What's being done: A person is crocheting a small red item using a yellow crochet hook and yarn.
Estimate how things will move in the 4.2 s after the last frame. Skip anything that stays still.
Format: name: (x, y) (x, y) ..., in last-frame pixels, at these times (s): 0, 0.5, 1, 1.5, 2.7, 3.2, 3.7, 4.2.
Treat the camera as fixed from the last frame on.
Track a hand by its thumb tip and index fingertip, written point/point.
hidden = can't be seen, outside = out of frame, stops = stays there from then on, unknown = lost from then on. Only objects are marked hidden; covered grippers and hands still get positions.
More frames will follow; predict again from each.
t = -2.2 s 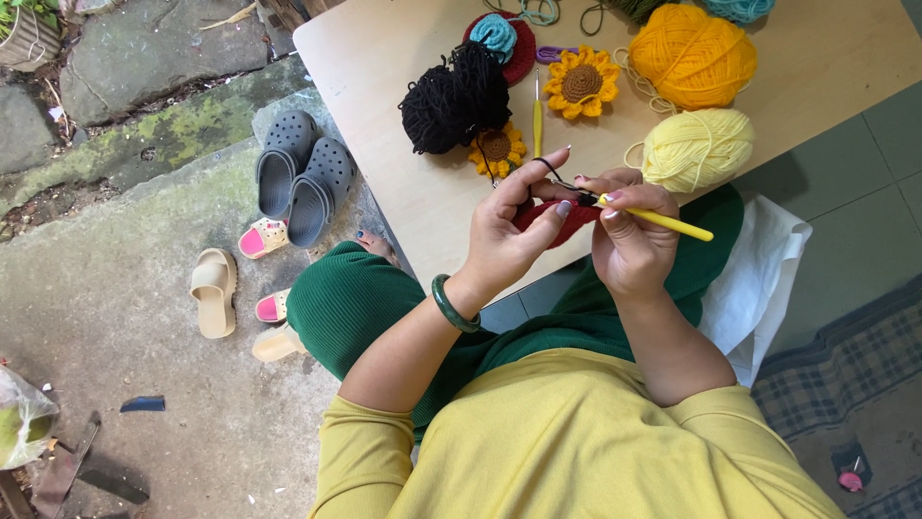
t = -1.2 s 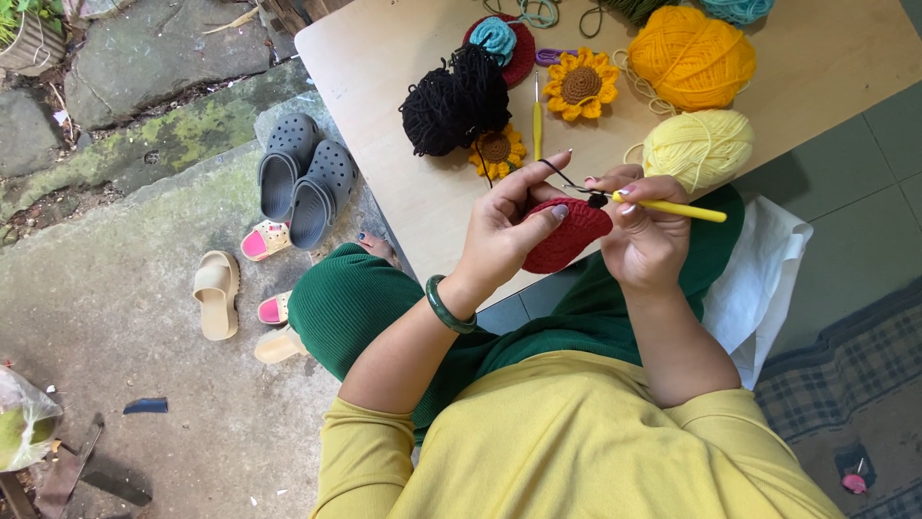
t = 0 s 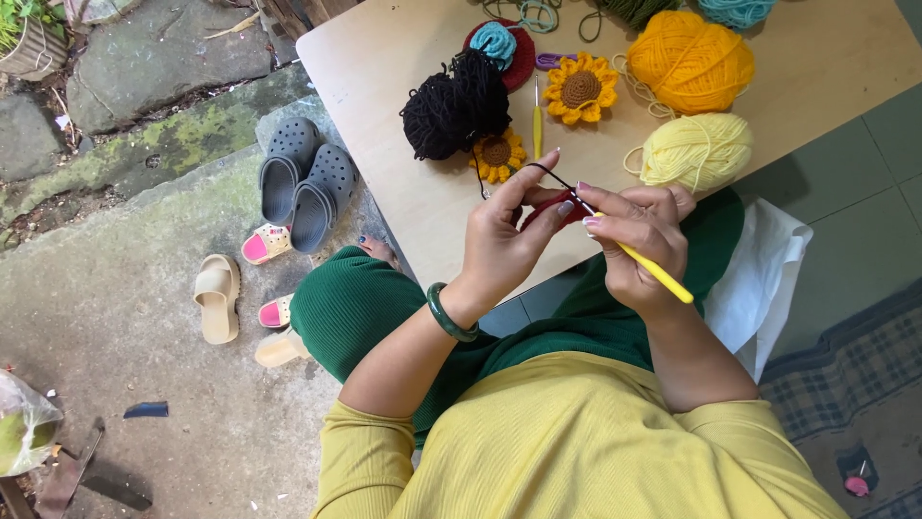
red crocheted piece: (559, 211) (571, 248) (567, 254) (561, 225) (574, 252) (566, 249) (559, 267) (557, 266)
yellow crochet hook: (634, 255) (636, 262) (687, 260) (680, 220) (655, 257) (677, 245) stops
left hand: (568, 208)/(555, 151) (583, 224)/(574, 168) (580, 232)/(578, 173) (573, 212)/(575, 164) (595, 233)/(590, 189) (588, 234)/(588, 189) (580, 251)/(592, 209) (578, 249)/(590, 207)
right hand: (587, 229)/(587, 230) (604, 233)/(593, 238) (641, 242)/(632, 247) (651, 216)/(638, 215) (626, 237)/(611, 243) (640, 237)/(642, 241) (642, 245)/(646, 250) (644, 247)/(645, 251)

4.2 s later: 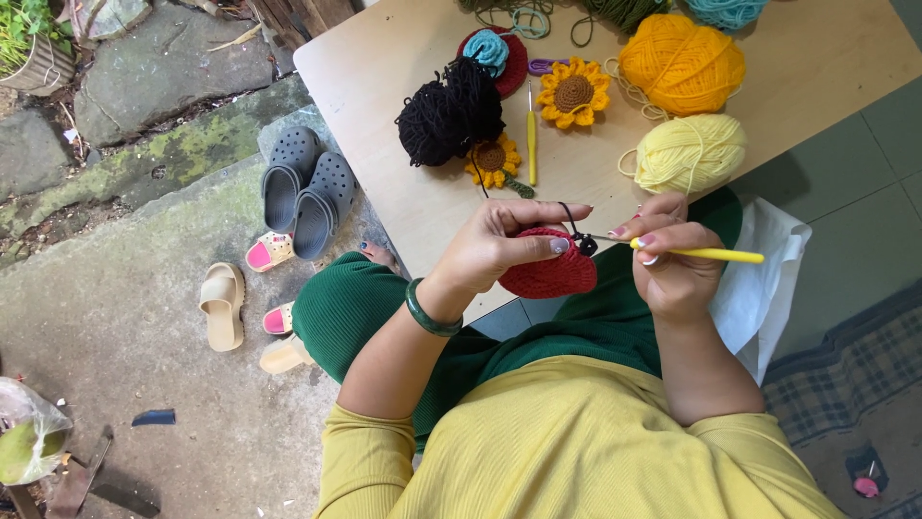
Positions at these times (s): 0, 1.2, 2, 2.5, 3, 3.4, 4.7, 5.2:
red crocheted piece: (550, 268) (563, 257) (579, 230) (573, 253) (560, 253) (555, 252) (568, 234) (563, 262)
yellow crochet hook: (674, 249) (645, 264) (645, 263) (665, 224) (672, 213) (688, 219) (661, 272) (665, 254)
left hand: (570, 251)/(582, 209) (580, 243)/(585, 192) (583, 225)/(580, 180) (589, 231)/(582, 189) (578, 243)/(586, 213) (570, 246)/(581, 217) (564, 223)/(577, 200) (588, 249)/(593, 200)
right hand: (638, 248)/(639, 251) (611, 250)/(609, 260) (606, 237)/(599, 239) (641, 228)/(637, 221) (648, 225)/(648, 221) (648, 236)/(639, 236) (612, 255)/(610, 252) (623, 251)/(624, 252)

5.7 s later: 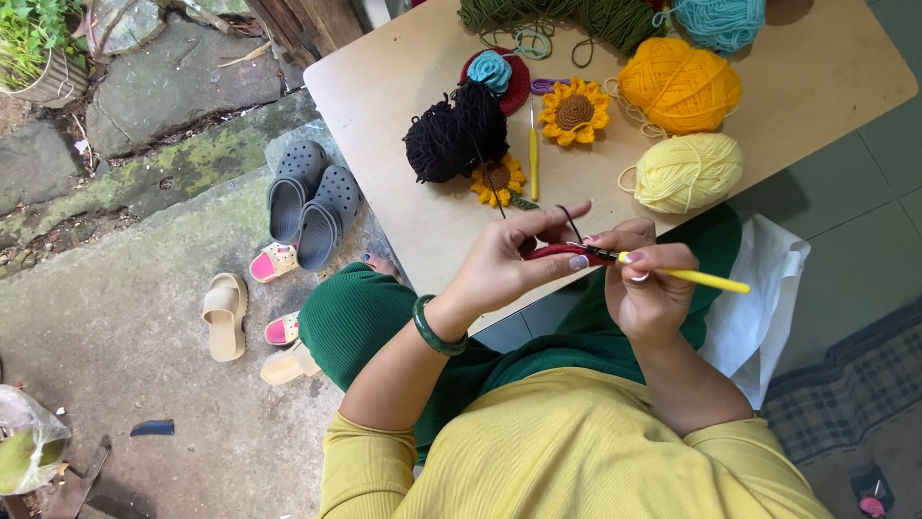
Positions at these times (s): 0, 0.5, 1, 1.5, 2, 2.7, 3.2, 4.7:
red crocheted piece: (565, 254) (562, 286) (564, 272) (563, 274) (565, 275) (569, 273) (573, 280) (561, 279)
yellow crochet hook: (668, 271) (626, 295) (660, 272) (669, 266) (674, 265) (679, 249) (665, 267) (677, 266)
left hand: (591, 269)/(589, 209) (593, 262)/(584, 204) (581, 255)/(568, 196) (579, 257)/(569, 202) (579, 257)/(572, 204) (586, 256)/(582, 207) (592, 265)/(591, 213) (578, 256)/(579, 218)
right hand: (631, 268)/(624, 265) (596, 277)/(583, 287) (623, 264)/(623, 264) (634, 259)/(636, 258) (641, 257)/(641, 257) (657, 250)/(653, 245) (624, 262)/(625, 261) (645, 259)/(644, 261)

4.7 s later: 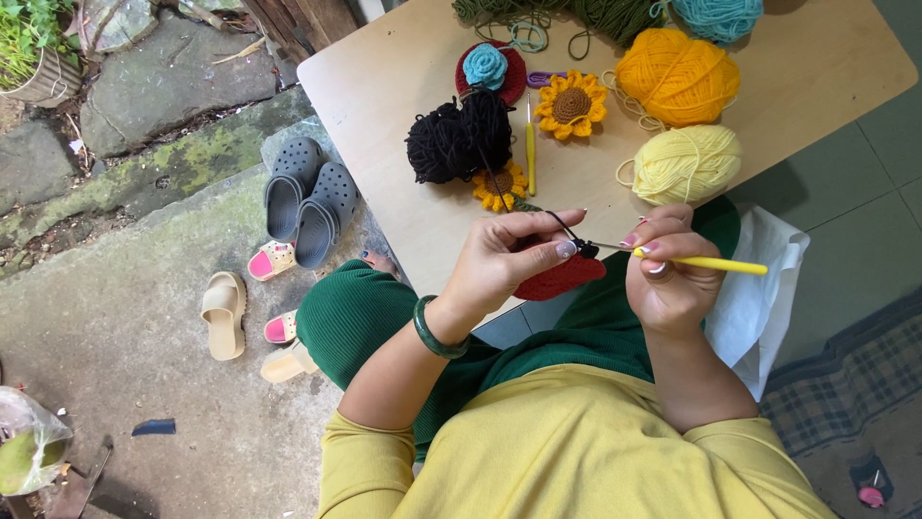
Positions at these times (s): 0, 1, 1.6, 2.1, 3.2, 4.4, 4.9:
red crocheted piece: (560, 274) (560, 280) (568, 269) (566, 279) (545, 242) (553, 257) (543, 252)
yellow crochet hook: (677, 259) (661, 239) (662, 211) (650, 204) (587, 158) (635, 230) (603, 275)
left hand: (577, 251)/(578, 212) (580, 269)/(588, 222) (579, 249)/(583, 219) (572, 232)/(578, 233) (527, 191)/(538, 206) (573, 246)/(569, 216) (568, 230)/(563, 196)
right hand: (645, 253)/(643, 255) (631, 251)/(626, 241) (634, 218)/(633, 218) (607, 215)/(603, 217) (558, 258)/(565, 248) (604, 228)/(602, 222) (578, 255)/(583, 247)

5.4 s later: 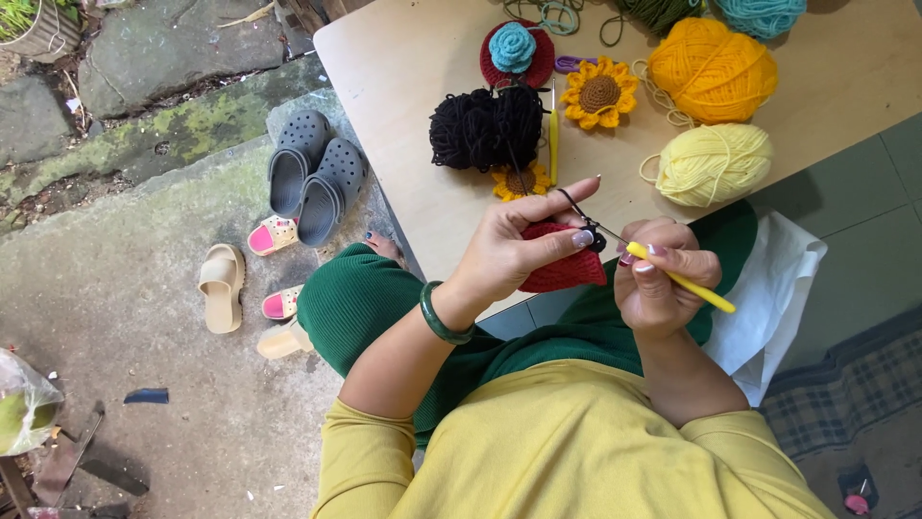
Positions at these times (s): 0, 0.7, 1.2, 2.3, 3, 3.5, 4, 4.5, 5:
red crocheted piece: (563, 261) (561, 263) (573, 263) (572, 270) (557, 276) (564, 249) (574, 246) (589, 261) (575, 238)
yellow crochet hook: (664, 270) (678, 249) (662, 268) (654, 269) (682, 253) (629, 286) (671, 235) (693, 252) (688, 212)
black yarn ball: (487, 128) (489, 130) (491, 134) (492, 142) (494, 141) (494, 141) (498, 144) (490, 169) (472, 197)
small crocheted sunflower with green stem: (520, 180) (520, 180) (522, 187) (523, 192) (524, 193) (524, 193) (526, 196) (542, 197) (538, 191)
left hand: (591, 241)/(590, 181) (592, 252)/(603, 208) (595, 254)/(602, 200) (594, 250)/(604, 196) (574, 259)/(601, 224) (588, 247)/(605, 198) (600, 248)/(609, 182) (608, 252)/(612, 208) (592, 236)/(598, 201)
right hand: (638, 261)/(650, 261) (679, 249)/(674, 245) (637, 267)/(633, 262) (623, 263)/(627, 259) (677, 255)/(667, 251) (583, 263)/(598, 260) (642, 236)/(649, 234) (662, 243)/(675, 241) (670, 217)/(671, 210)

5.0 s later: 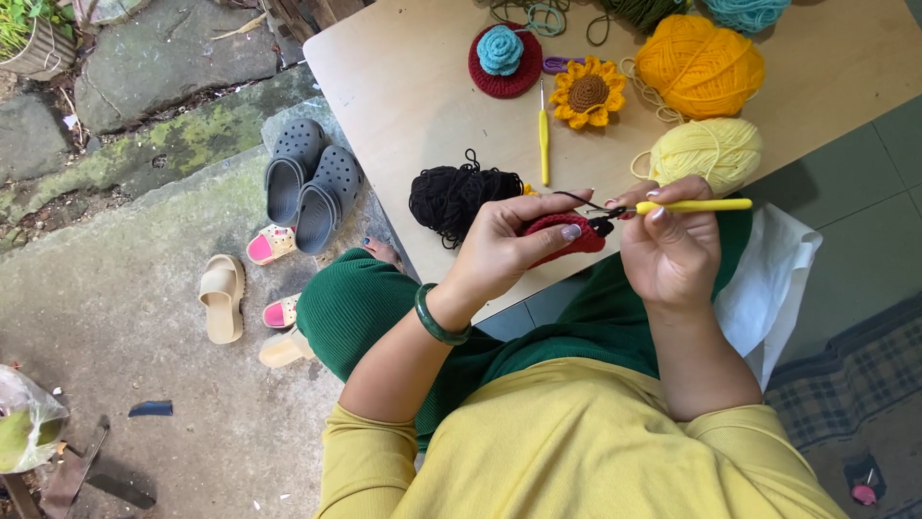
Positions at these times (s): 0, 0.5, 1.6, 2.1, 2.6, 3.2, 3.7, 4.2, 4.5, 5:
red crocheted piece: (565, 236) (560, 229) (549, 226) (573, 227) (561, 244) (566, 243) (555, 271) (557, 275) (558, 275) (563, 281)
yellow crochet hook: (677, 206) (661, 188) (677, 245) (647, 272) (665, 281) (680, 215) (674, 255) (680, 272) (680, 273) (677, 286)
left hand: (581, 234)/(586, 198) (574, 222)/(583, 192) (563, 223)/(577, 196) (578, 230)/(576, 176) (578, 236)/(584, 184) (587, 238)/(593, 202) (585, 261)/(598, 213) (586, 265)/(601, 216) (589, 268)/(597, 212) (594, 275)/(604, 225)
right hand: (659, 212)/(661, 205) (651, 197)/(651, 187) (621, 237)/(630, 236) (597, 244)/(614, 243) (618, 256)/(626, 260) (652, 222)/(654, 214) (636, 256)/(639, 250) (636, 265)/(644, 265) (636, 267)/(644, 266) (626, 274)/(637, 273)

